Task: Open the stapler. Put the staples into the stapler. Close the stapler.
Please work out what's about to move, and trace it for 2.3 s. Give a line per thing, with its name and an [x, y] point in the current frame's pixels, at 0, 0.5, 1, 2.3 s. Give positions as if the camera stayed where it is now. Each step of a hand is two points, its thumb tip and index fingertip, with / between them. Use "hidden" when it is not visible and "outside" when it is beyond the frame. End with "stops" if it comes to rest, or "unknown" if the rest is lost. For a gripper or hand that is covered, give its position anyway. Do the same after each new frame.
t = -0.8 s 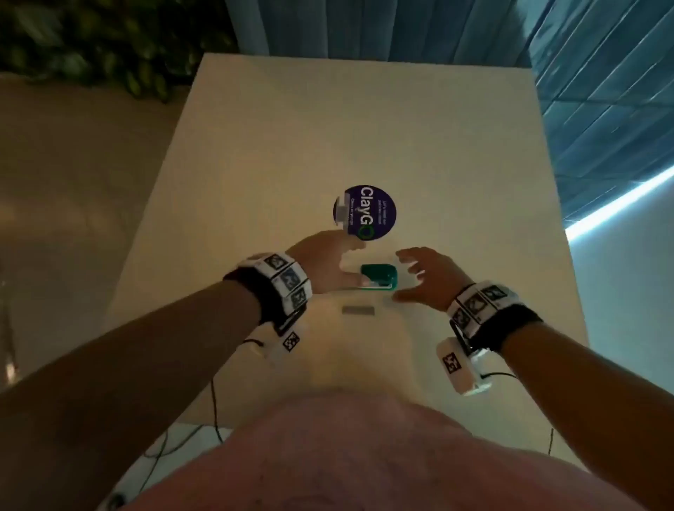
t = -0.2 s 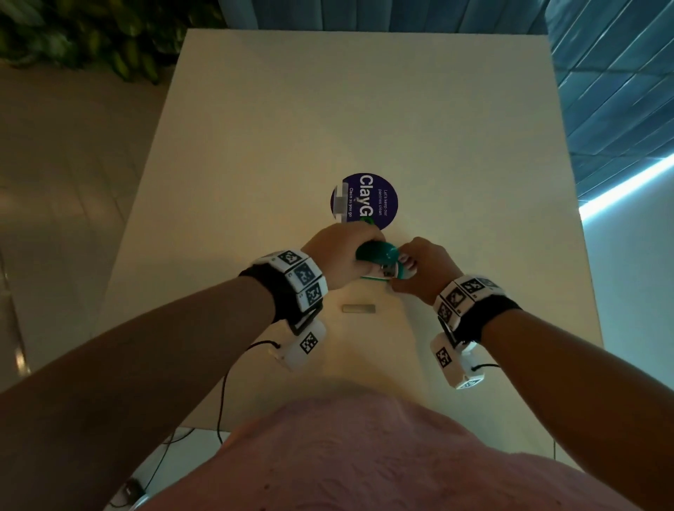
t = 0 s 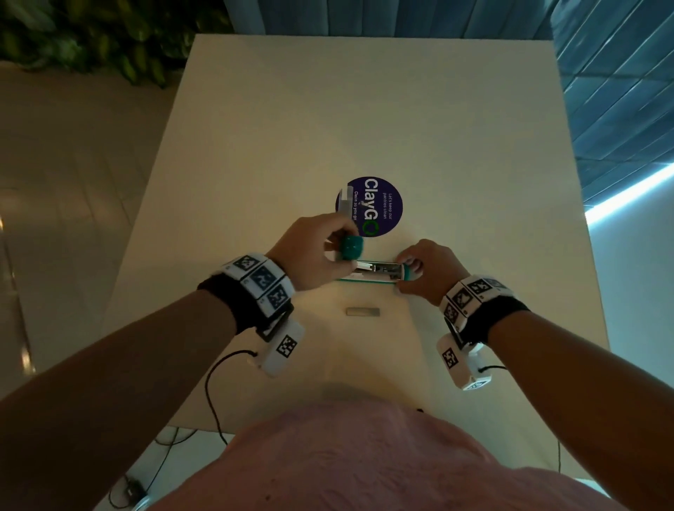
teal stapler: [369, 267] [340, 269] stops
strip of silver staples: [362, 312] [362, 312] [362, 312] [382, 267]
left hand: [354, 267]/[356, 242] [289, 274]/[294, 260] stops
right hand: [396, 289]/[395, 267] [397, 286]/[392, 268] [354, 327]/[351, 298] [375, 264]/[370, 263]

